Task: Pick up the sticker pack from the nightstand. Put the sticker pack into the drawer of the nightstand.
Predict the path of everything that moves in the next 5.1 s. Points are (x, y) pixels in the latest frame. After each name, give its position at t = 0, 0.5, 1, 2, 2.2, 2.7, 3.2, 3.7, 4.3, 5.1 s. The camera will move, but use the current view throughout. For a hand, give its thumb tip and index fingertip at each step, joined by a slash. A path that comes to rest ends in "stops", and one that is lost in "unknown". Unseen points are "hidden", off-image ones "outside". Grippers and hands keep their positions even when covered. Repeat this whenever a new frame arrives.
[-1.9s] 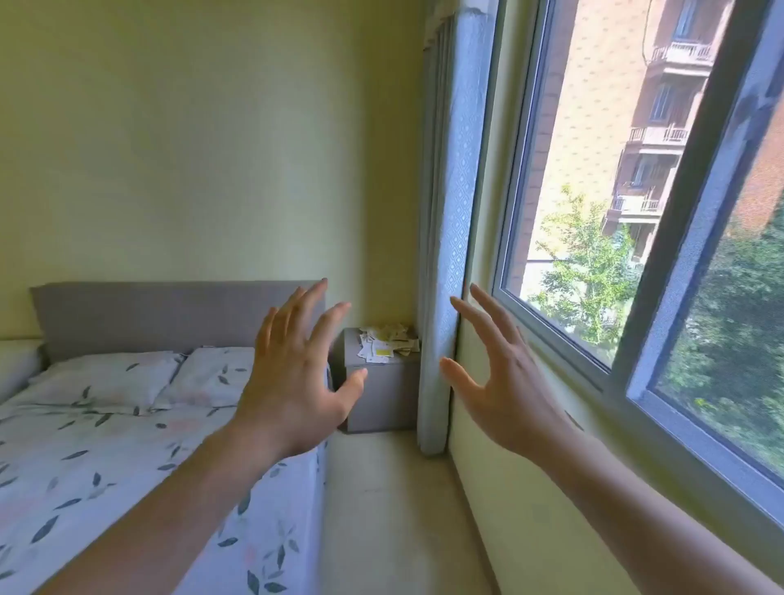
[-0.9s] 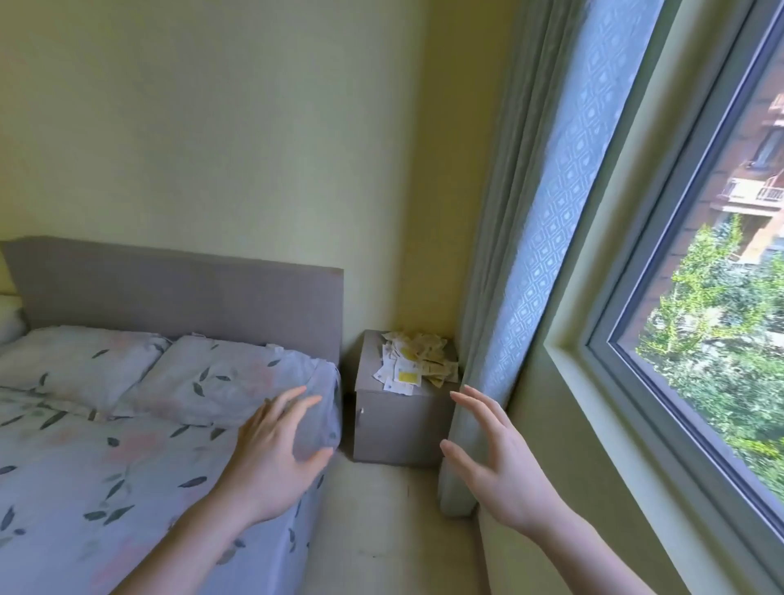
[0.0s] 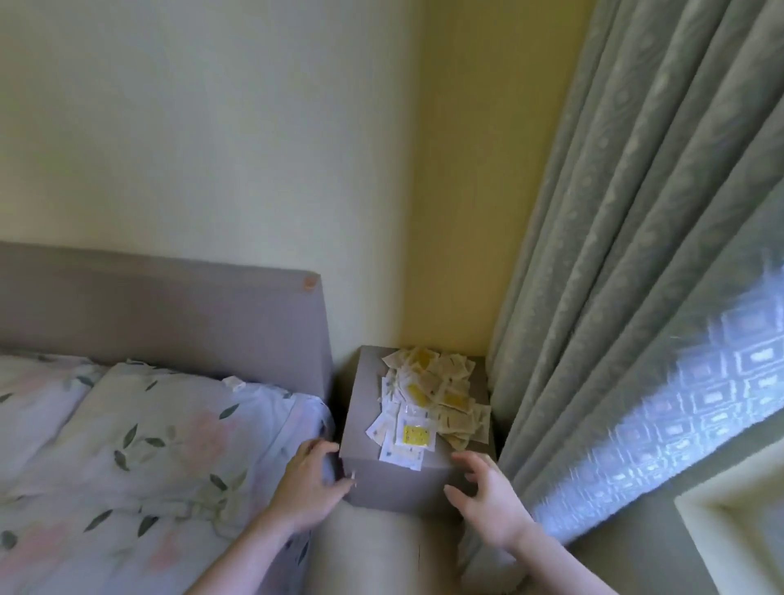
bunch of sticker packs with white printed backs: (401, 455) (401, 455) (399, 451) (393, 452) (386, 437) (372, 405) (302, 486) outside hidden hidden
bunch of yellow sticker packs with white borders: (416, 434) (416, 434) (413, 429) (420, 438) (425, 434) (427, 413) (348, 432) outside hidden hidden
left hand: (352, 484)/(339, 452) (362, 422)/(353, 410) (391, 424)/(373, 409) (389, 428)/(380, 437) (382, 423)/(370, 422) (377, 384)/(363, 401) (288, 487)/(280, 497) outside unknown
right hand: (452, 500)/(452, 468) (429, 422)/(431, 404) (412, 425)/(421, 400) (417, 432)/(425, 420) (423, 427)/(427, 426) (425, 411)/(432, 408) (350, 436)/(347, 431) outside unknown

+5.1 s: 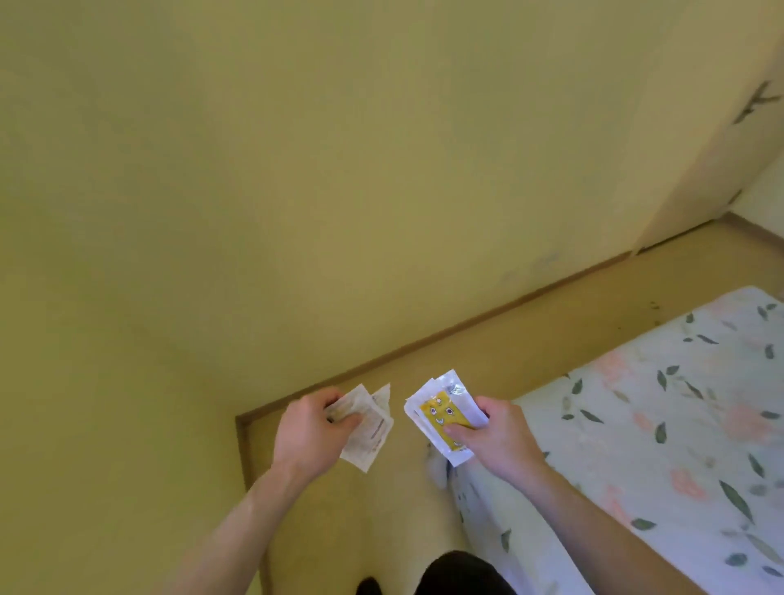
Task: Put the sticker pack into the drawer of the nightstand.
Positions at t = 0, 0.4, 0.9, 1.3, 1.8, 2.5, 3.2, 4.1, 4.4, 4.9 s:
bunch of sticker packs with white printed backs: (363, 426) (433, 286) (518, 203) (592, 168) (715, 156) outside outside outside outside outside
bunch of yellow sticker packs with white borders: (446, 417) (490, 298) (572, 225) (627, 197) (752, 189) outside outside outside outside outside
left hand: (354, 418)/(349, 422) (426, 279)/(416, 281) (514, 197)/(507, 196) (595, 166)/(594, 161) (721, 150)/(720, 147) outside outside outside outside outside
right hand: (450, 431)/(466, 432) (490, 309)/(491, 305) (566, 232)/(572, 225) (624, 198)/(633, 197) (748, 190)/(751, 192) outside outside outside outside outside

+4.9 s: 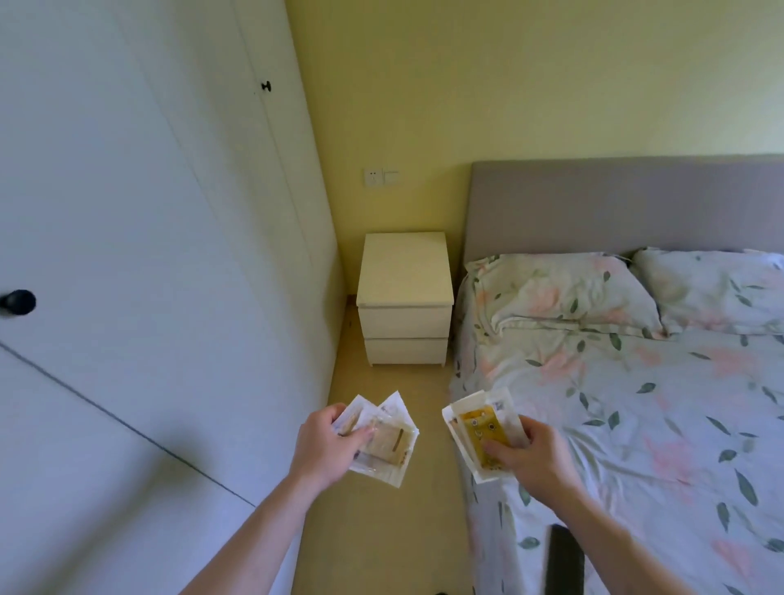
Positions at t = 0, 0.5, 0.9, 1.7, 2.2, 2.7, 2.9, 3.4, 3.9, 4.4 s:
bunch of sticker packs with white printed backs: (380, 439) (373, 324) (358, 303) (373, 320) (375, 321) (370, 350) (369, 356) (370, 342) (378, 327) (377, 332)
bunch of yellow sticker packs with white borders: (485, 434) (450, 316) (426, 287) (437, 315) (436, 317) (436, 343) (435, 347) (420, 324) (424, 348) (423, 353)
white drawer: (404, 321) (404, 321) (404, 321) (404, 321) (407, 320) (405, 337) (404, 341) stops
left hand: (373, 427)/(367, 426) (369, 317)/(365, 317) (357, 295)/(353, 295) (370, 314)/(367, 314) (372, 317)/(369, 314) (366, 343)/(361, 341) (367, 348)/(358, 349) (364, 338)/(364, 339) (374, 322)/(374, 320) (372, 327)/(373, 325)
right hand: (482, 450)/(486, 440) (451, 326)/(453, 318) (425, 295)/(428, 287) (439, 317)/(441, 314) (436, 318)/(439, 317) (436, 346)/(443, 343) (438, 351)/(442, 347) (419, 326)/(422, 328) (425, 350)/(426, 353) (430, 355)/(429, 361)

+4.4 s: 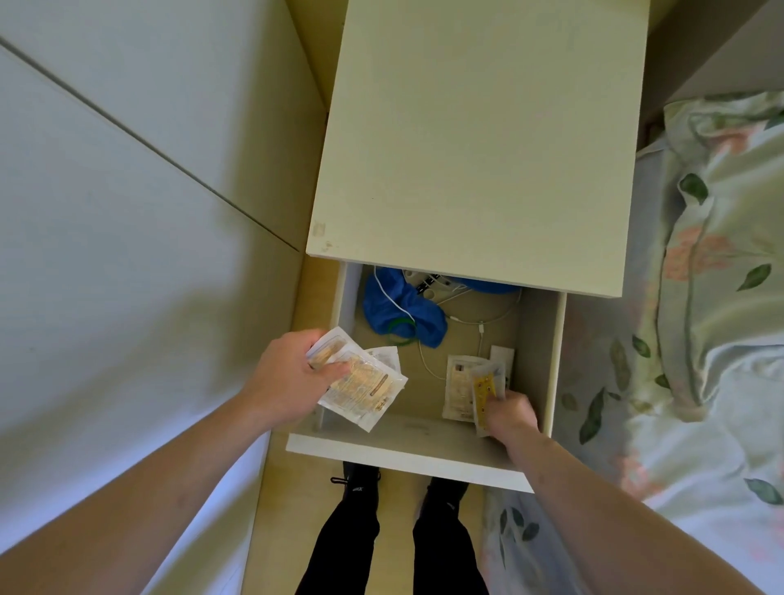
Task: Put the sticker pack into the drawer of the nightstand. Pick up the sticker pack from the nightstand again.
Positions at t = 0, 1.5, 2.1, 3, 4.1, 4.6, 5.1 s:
bunch of sticker packs with white printed backs: (360, 379) (375, 399) (401, 397) (378, 375) (377, 381) (377, 381) hidden
bunch of yellow sticker packs with white borders: (478, 391) (451, 391) (459, 379) stops
left hand: (347, 363)/(350, 348) (364, 378)/(373, 371) (401, 375)/(392, 369) (357, 369)/(384, 335) (333, 408)/(371, 387) outside unknown
right hand: (492, 398)/(485, 401) (478, 395)/(475, 387) (424, 417)/(431, 399) (459, 407)/(465, 396) (430, 448)/(429, 394) unknown

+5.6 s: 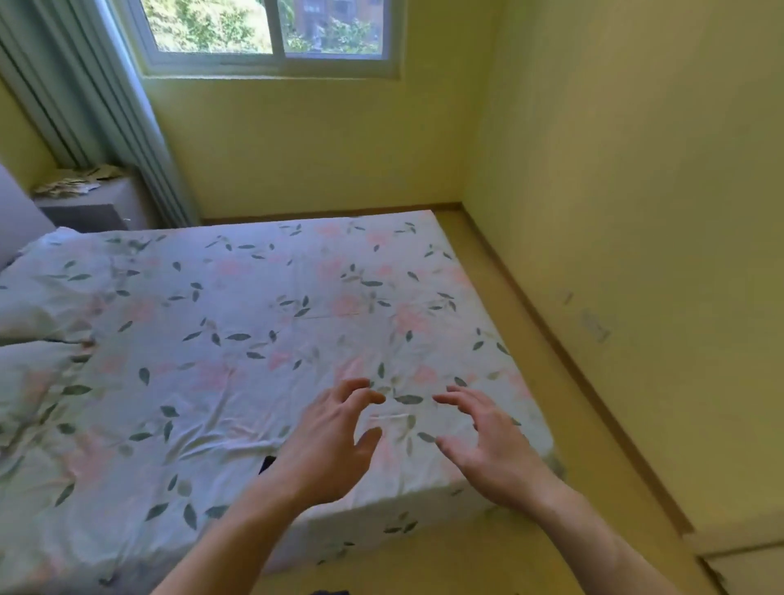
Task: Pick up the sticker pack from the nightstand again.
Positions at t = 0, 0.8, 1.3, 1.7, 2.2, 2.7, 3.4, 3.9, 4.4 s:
left hand: (379, 423)/(382, 392) (681, 279)/(682, 264) (659, 228)/(653, 216) (580, 188)/(571, 175) (544, 130)/(538, 119) (492, 109)/(483, 101) (427, 87)/(420, 81) (384, 79)/(376, 76) (335, 84)/(325, 81)
right hand: (429, 437)/(426, 398) (757, 301)/(756, 280) (728, 227)/(721, 211) (629, 169)/(618, 155) (573, 127)/(567, 116) (514, 96)/(504, 88) (445, 78)/(437, 72) (398, 69)/(390, 65) (339, 67)/(329, 62)

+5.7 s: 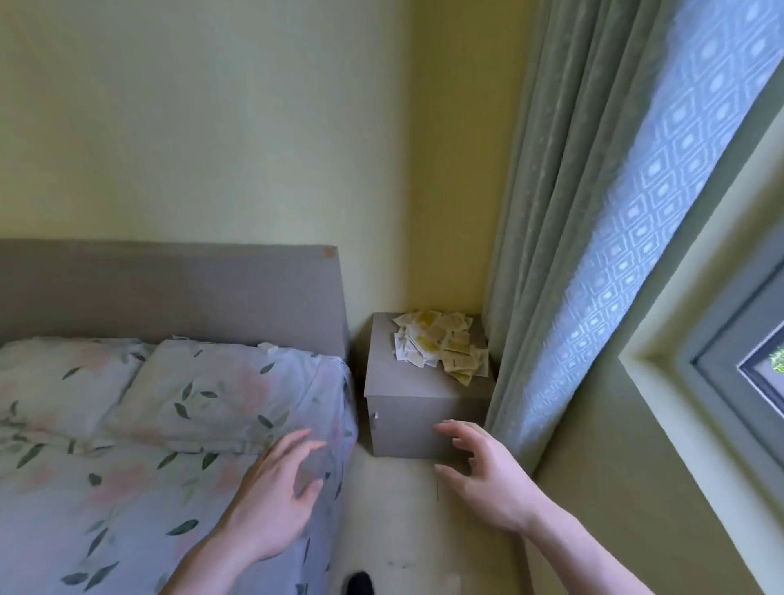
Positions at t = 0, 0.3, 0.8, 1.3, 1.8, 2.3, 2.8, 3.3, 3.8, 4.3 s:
bunch of yellow sticker packs in clear wrappers: hidden (426, 343) (426, 343) (426, 343) (428, 343) (428, 344) (436, 335) (437, 338) (421, 347) (427, 391)
bunch of sticker packs with pale printed backs: hidden (458, 344) (458, 344) (458, 344) (456, 344) (465, 330) (459, 336) (459, 342) (463, 332) (464, 352)
left hand: (320, 471)/(326, 438) (337, 377)/(343, 357) (397, 322)/(400, 316) (408, 324)/(408, 322) (423, 334)/(415, 331) (420, 335)/(418, 335) (434, 327)/(432, 330) (432, 327)/(433, 325) (413, 333)/(415, 335) (424, 383)/(419, 378)
right hand: (437, 465)/(433, 427) (436, 387)/(435, 362) (450, 323)/(451, 313) (460, 325)/(459, 323) (452, 348)/(456, 343) (465, 331)/(463, 331) (457, 333)/(458, 332) (456, 336)/(458, 338) (463, 330)/(466, 330) (465, 352)/(466, 345)

